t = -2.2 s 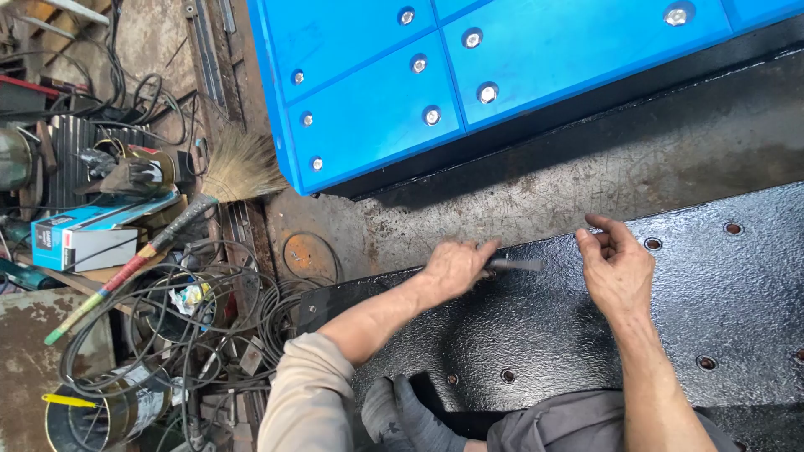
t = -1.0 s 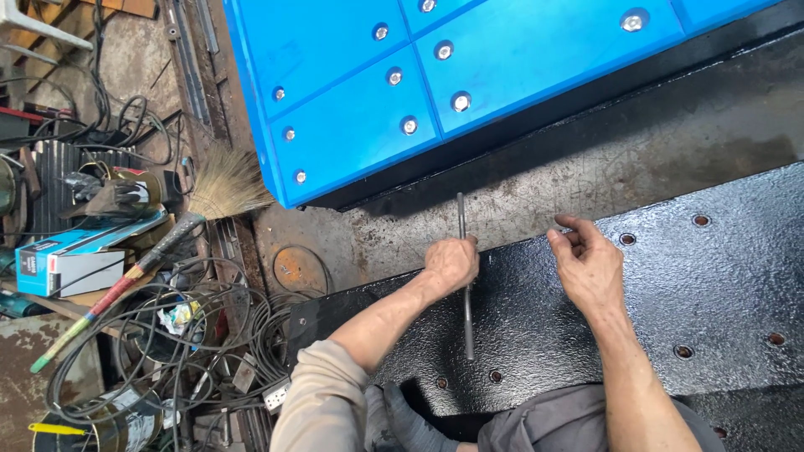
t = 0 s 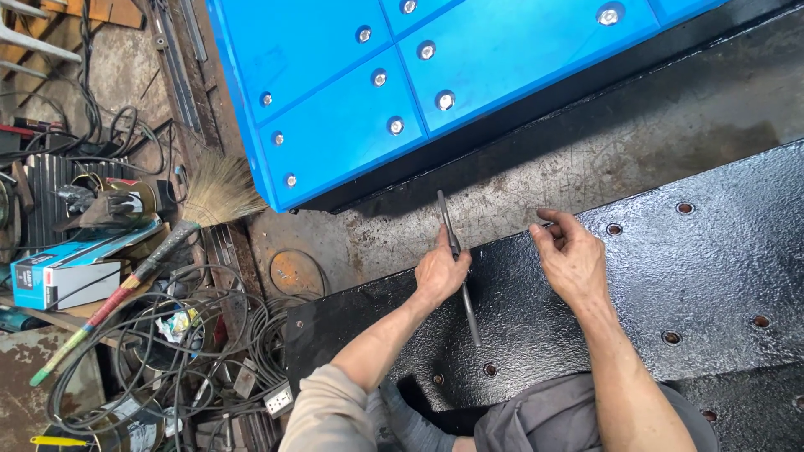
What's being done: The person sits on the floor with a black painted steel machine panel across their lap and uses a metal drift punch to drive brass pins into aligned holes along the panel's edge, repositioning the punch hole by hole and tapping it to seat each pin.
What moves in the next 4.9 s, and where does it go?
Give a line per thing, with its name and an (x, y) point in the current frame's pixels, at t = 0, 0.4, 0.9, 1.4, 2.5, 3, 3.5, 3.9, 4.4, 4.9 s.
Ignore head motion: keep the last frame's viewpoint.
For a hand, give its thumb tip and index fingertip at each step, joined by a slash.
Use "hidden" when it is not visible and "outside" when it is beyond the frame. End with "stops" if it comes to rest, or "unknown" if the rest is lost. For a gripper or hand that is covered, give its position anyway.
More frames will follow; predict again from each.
steel T-handle tap wrench with brass-coloured tap: (456, 260) (451, 265) (462, 260) (492, 213) (658, 204) (706, 227) (709, 239) (719, 252) (736, 228) (716, 253)
left hand: (464, 256)/(436, 226) (453, 276)/(467, 259) (470, 260)/(465, 261) (503, 230)/(501, 223) (666, 212)/(658, 198) (682, 222)/(681, 214) (582, 262)/(563, 225) (581, 270)/(560, 238) (654, 314)/(648, 282) (699, 341)/(695, 312)
right hand: (535, 229)/(541, 216) (533, 229)/(542, 215) (543, 231)/(551, 216) (643, 208)/(647, 198) (784, 248)/(767, 243) (714, 217)/(722, 218) (701, 242)/(723, 233) (706, 264)/(714, 256) (692, 235)/(710, 245) (751, 279)/(705, 232)

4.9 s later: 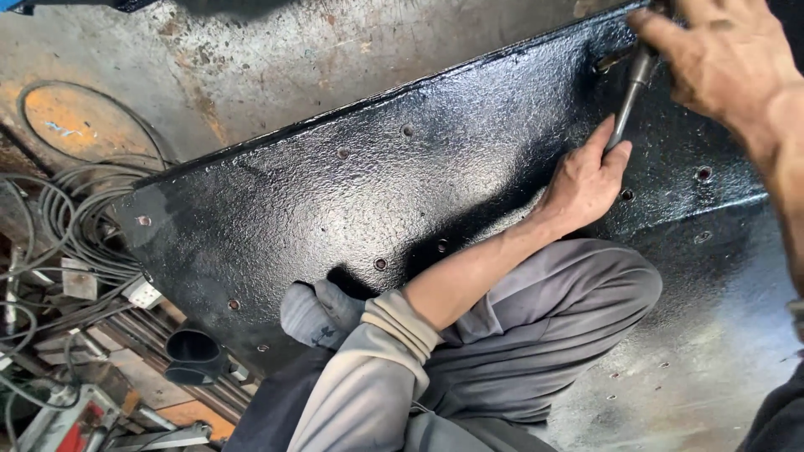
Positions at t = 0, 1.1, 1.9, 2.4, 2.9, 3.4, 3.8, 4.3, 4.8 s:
steel T-handle tap wrench with brass-coloured tap: (653, 35) (660, 40) (660, 52) (645, 42) (641, 39) (637, 34) (639, 49) stops
left hand: (625, 147)/(611, 117) (493, 121)/(460, 80) (488, 122)/(454, 81) stops
right hand: (688, 60)/(651, 5) (623, 53)/(662, 49) (698, 69)/(642, 24) (648, 38)/(664, 24) (638, 52)/(679, 32) (610, 33)/(654, 13) (670, 42)/(633, 7) (650, 55)/(688, 34) (647, 51)/(669, 31)

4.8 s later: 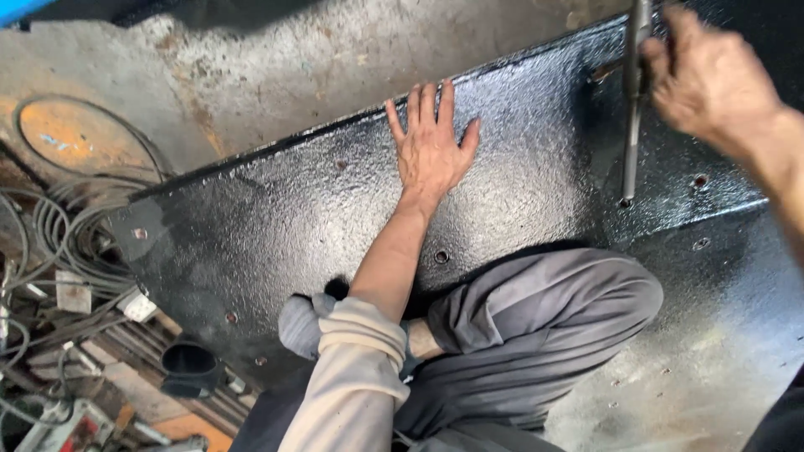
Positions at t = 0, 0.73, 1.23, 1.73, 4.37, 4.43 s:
steel T-handle tap wrench with brass-coloured tap: (638, 44) (641, 40) (655, 38) (641, 37) hidden (619, 58)
left hand: (476, 120)/(444, 78) (472, 117)/(438, 73) (476, 113)/(442, 68) (467, 111)/(432, 64) (451, 116)/(421, 70) (452, 118)/(420, 74)
right hand: (647, 51)/(672, 30) (631, 107)/(680, 58) (531, 124)/(530, 111) (762, 106)/(763, 85) unknown

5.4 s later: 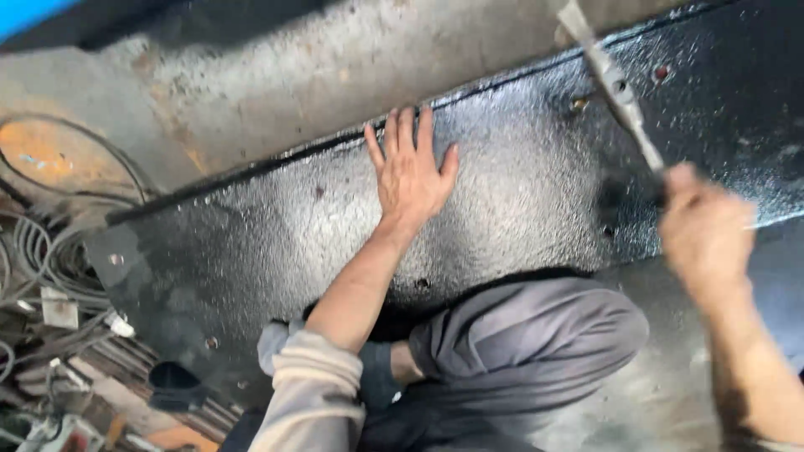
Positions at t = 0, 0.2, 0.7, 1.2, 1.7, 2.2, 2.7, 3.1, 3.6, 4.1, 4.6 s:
steel T-handle tap wrench with brass-coloured tap: (619, 87) (615, 83) (614, 80) (610, 69) (613, 65) (613, 64) (601, 57) (592, 78) (595, 58) (593, 51) (598, 57)
left hand: (453, 149)/(420, 108) (453, 143)/(419, 103) (450, 144)/(417, 103) (449, 139)/(414, 99) (446, 135)/(411, 91) (445, 134)/(410, 92) (444, 137)/(409, 96) (442, 138)/(408, 99) (443, 131)/(407, 93) stops
right hand: (677, 165)/(678, 190) (561, 200)/(566, 215) (649, 107)/(641, 108) (657, 70)/(663, 70) (637, 67)/(647, 68) (595, 84)/(632, 107) (600, 103)/(585, 75) (620, 96)/(573, 69) (565, 86)/(582, 31) (584, 74)/(588, 15) (604, 86)/(615, 27)

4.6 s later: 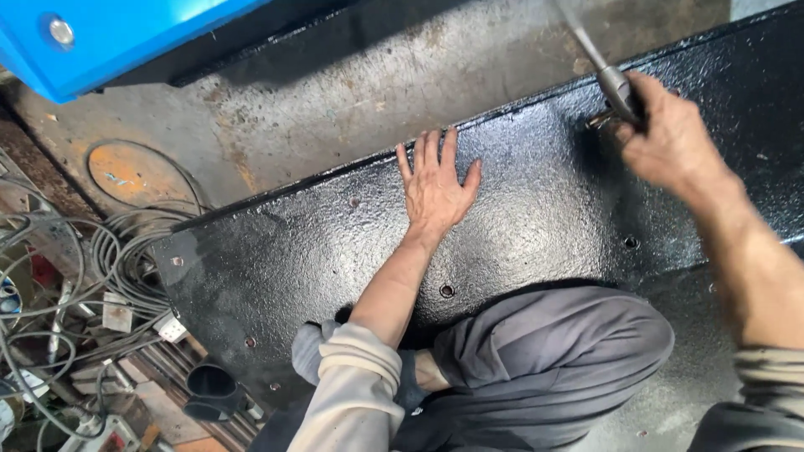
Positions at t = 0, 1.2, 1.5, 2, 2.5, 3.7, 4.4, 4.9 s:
steel T-handle tap wrench with brass-coloured tap: (626, 103) (635, 116) (645, 110) (656, 89) (694, 65) hidden (741, 72) (739, 70)
left hand: (479, 164)/(449, 127) (479, 168)/(450, 129) (478, 166)/(450, 128) (476, 165)/(447, 127) (475, 162)/(446, 124) (467, 160)/(437, 121) (708, 199)/(700, 162) (551, 149)/(527, 117)
right hand: (631, 128)/(642, 77) (647, 135)/(607, 127) (619, 113)/(631, 109) (642, 105)/(675, 53) (695, 100)/(703, 88) unknown

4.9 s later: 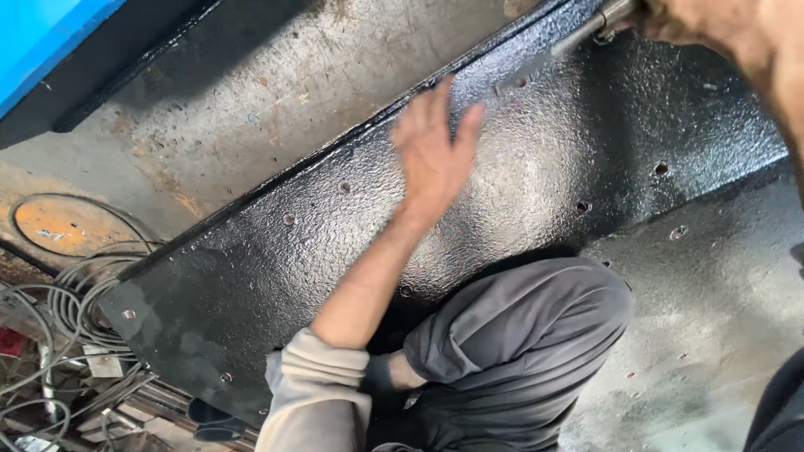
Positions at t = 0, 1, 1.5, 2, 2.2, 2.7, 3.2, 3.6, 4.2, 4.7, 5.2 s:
steel T-handle tap wrench with brass-coloured tap: outside outside (664, 5) (658, 1) outside outside (642, 51) (644, 53) (660, 54) (670, 52) (663, 46)
left hand: (480, 111)/(451, 80) (448, 112)/(421, 90) (446, 109)/(418, 89) (448, 109)/(420, 87) (450, 107)/(420, 86) (447, 117)/(410, 93) (459, 151)/(435, 140) (462, 151)/(438, 141) (462, 153)/(438, 145) (464, 152)/(440, 147) (457, 147)/(434, 139)

